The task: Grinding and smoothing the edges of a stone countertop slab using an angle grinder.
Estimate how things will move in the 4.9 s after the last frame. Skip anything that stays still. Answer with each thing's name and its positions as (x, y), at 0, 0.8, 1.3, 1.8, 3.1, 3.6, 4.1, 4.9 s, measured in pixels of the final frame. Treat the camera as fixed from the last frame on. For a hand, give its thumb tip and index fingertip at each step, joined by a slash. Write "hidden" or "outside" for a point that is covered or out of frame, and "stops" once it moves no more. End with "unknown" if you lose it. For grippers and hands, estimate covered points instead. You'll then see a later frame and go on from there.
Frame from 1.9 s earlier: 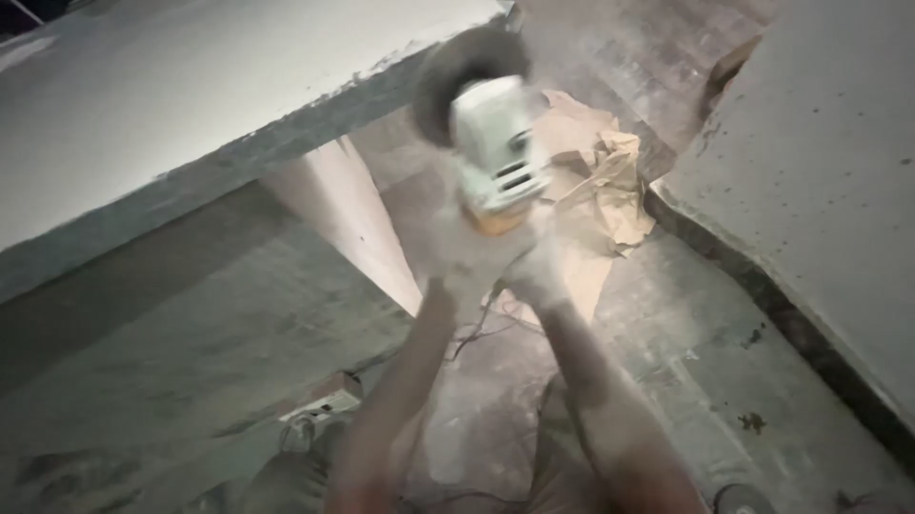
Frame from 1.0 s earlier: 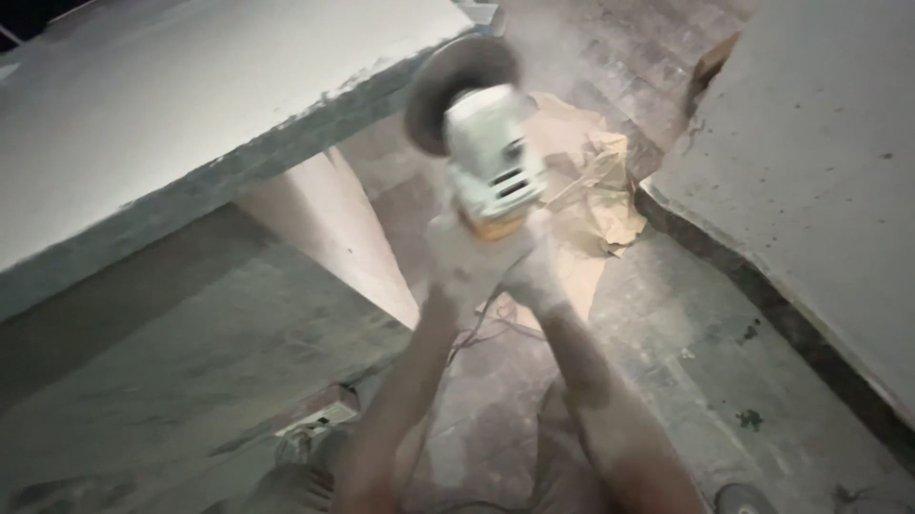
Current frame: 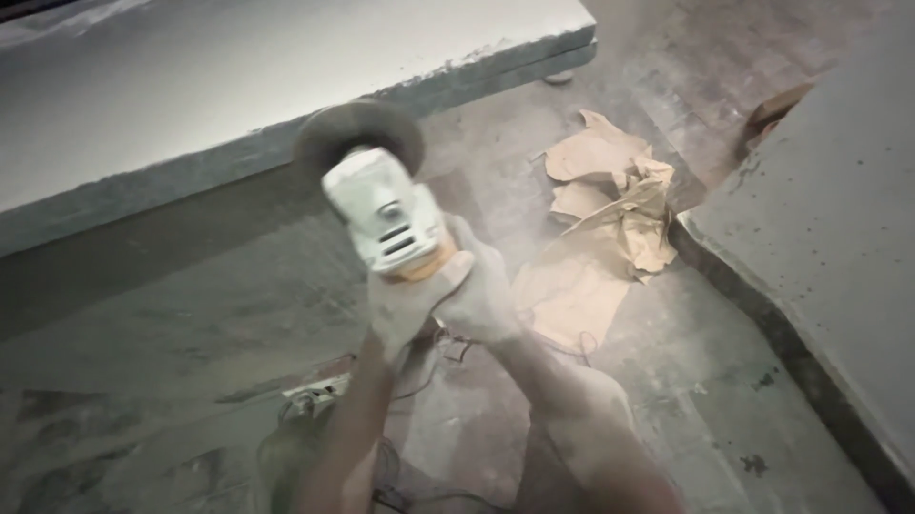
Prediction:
yellow angle grinder with silver head and disc: (400, 243) (420, 250) (522, 213) (547, 202) (378, 263) (507, 215) (463, 240) (474, 242)
left hand: (554, 234)/(527, 197) (478, 263)/(456, 227) (599, 238)/(561, 203) (604, 233)/(562, 201) (458, 277)/(429, 241) (486, 250)/(457, 214) (509, 264)/(475, 221) (467, 252)/(437, 233)
right hand: (429, 272)/(432, 215) (442, 283)/(440, 239) (512, 275)/(514, 241) (512, 263)/(518, 237) (403, 289)/(403, 232) (479, 268)/(484, 240) (467, 291)/(462, 253) (453, 300)/(463, 278)

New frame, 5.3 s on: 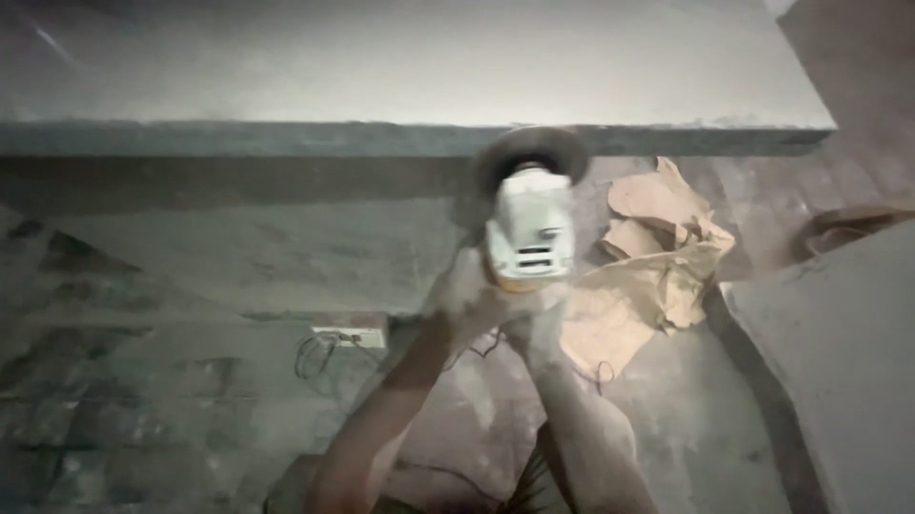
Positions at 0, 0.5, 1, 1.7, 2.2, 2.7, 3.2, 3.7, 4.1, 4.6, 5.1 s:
yellow angle grinder with silver head and disc: (529, 258) (348, 324) (288, 314) (394, 329) (830, 383) (682, 395) (786, 399) (258, 368) (448, 368) (340, 385) (484, 385)
left hand: (455, 256)/(444, 237) (385, 323)/(384, 294) (307, 370)/(319, 338) (428, 401)/(444, 356) (862, 477)/(855, 437) (741, 491)/(744, 452) (828, 492)/(817, 439) (288, 434)/(324, 392) (425, 432)/(445, 387) (357, 445)/(378, 404) (503, 465)/(522, 427)
right hand: (498, 291)/(508, 275) (335, 354)/(366, 310) (284, 420)/(301, 374) (402, 445)/(453, 340) (800, 490)/(784, 416) outside/(682, 446) outside/(747, 435) (269, 487)/(329, 366) (450, 470)/(460, 415) (346, 502)/(392, 394) (490, 504)/(504, 444)

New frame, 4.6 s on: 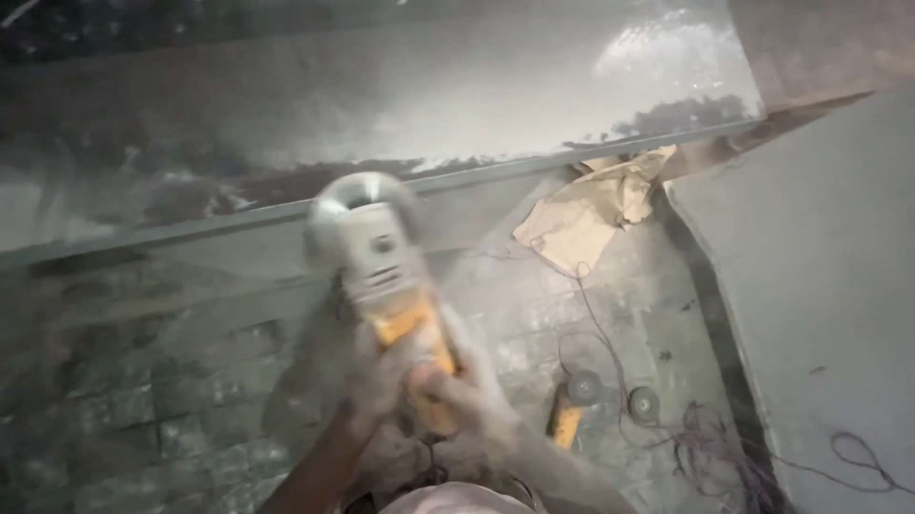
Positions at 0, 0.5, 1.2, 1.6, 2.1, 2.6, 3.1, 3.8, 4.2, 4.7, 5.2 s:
yellow angle grinder with silver head and disc: (392, 293) (500, 273) (675, 248) (519, 286) (766, 243) (829, 241) (741, 251) (390, 275) (242, 312) (403, 299) (300, 307)
left hand: (423, 331)/(428, 300) (536, 317)/(540, 293) (692, 293)/(689, 277) (552, 328)/(558, 316) (791, 290)/(777, 274) (863, 283)/(839, 272) (765, 291)/(749, 265) (434, 318)/(446, 285) (257, 356)/(269, 320) (396, 341)/(404, 310) (322, 342)/(331, 316)
right hand: (422, 373)/(429, 294) (517, 357)/(514, 318) (680, 320)/(661, 279) (556, 367)/(557, 297) (766, 317)/(736, 272) (834, 310)/(797, 263) (746, 319)/(719, 279) (420, 365)/(421, 312) (268, 399)/(288, 327) (410, 379)/(415, 333) (322, 392)/(335, 317)

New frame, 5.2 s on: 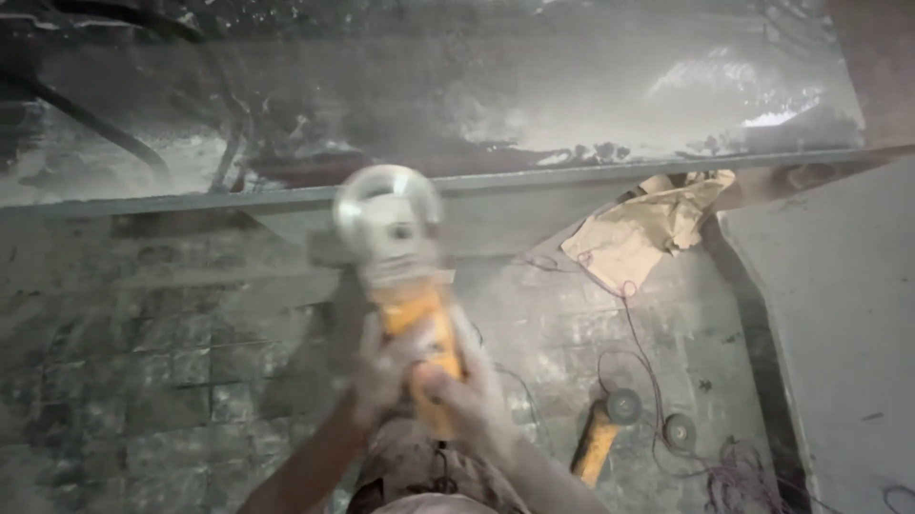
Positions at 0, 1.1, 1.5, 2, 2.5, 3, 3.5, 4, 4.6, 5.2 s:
yellow angle grinder with silver head and disc: (406, 286) (551, 287) (561, 293) (560, 286) (678, 298) (789, 280) (665, 298) (849, 288) (896, 294) outside
left hand: (422, 323)/(430, 298) (580, 348)/(585, 315) (580, 339)/(584, 315) (596, 338)/(596, 307) (721, 349)/(728, 324) (798, 326)/(799, 298) (690, 356)/(697, 337) (882, 340)/(867, 318) outside outside
right hand: (427, 372)/(438, 300) (553, 373)/(552, 326) (586, 383)/(577, 316) (586, 379)/(592, 311) (687, 386)/(668, 337) (773, 360)/(746, 319) (689, 390)/(679, 329) (872, 373)/(830, 313) outside/(881, 317) outside/(883, 317)

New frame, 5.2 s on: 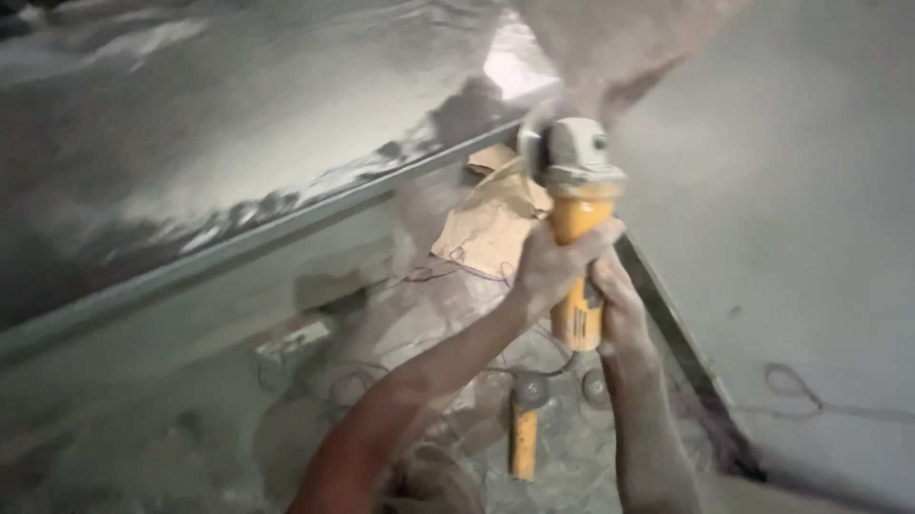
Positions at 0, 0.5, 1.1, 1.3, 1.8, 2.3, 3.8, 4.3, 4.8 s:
yellow angle grinder with silver head and disc: (583, 197) (292, 313) outside (44, 434) outside (81, 413) outside outside outside
left hand: (602, 228)/(593, 217) (322, 344)/(331, 306) (82, 483)/(101, 442) (87, 466)/(105, 427) (38, 491)/(63, 447) (150, 434)/(161, 395) outside outside outside
right hand: (595, 261)/(570, 222) (335, 395)/(336, 320) outside/(41, 453) outside/(122, 447) outside/(56, 441) (100, 509)/(133, 411) outside outside outside

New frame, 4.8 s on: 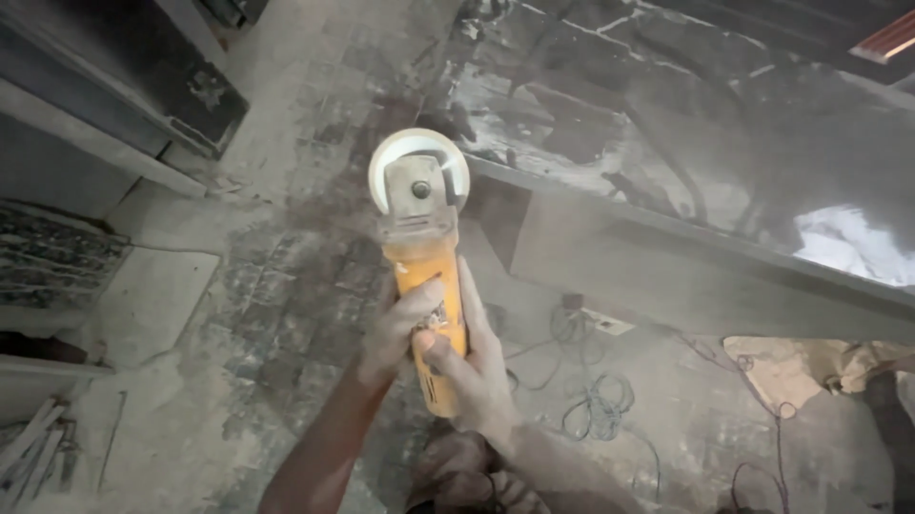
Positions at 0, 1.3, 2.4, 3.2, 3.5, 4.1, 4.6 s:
yellow angle grinder with silver head and disc: (420, 244) (469, 272) (626, 335) (615, 357) (511, 314) (586, 341) (762, 396)
left hand: (443, 288)/(456, 250) (479, 315)/(489, 285) (632, 384)/(642, 357) (616, 402)/(617, 382) (536, 361)/(544, 320) (609, 394)/(614, 362) (781, 446)/(780, 416)
right hand: (430, 338)/(461, 266) (466, 359)/(491, 283) (599, 420)/(601, 372) (599, 441)/(607, 391) (525, 414)/(548, 341) (611, 431)/(618, 361) (744, 478)/(730, 422)

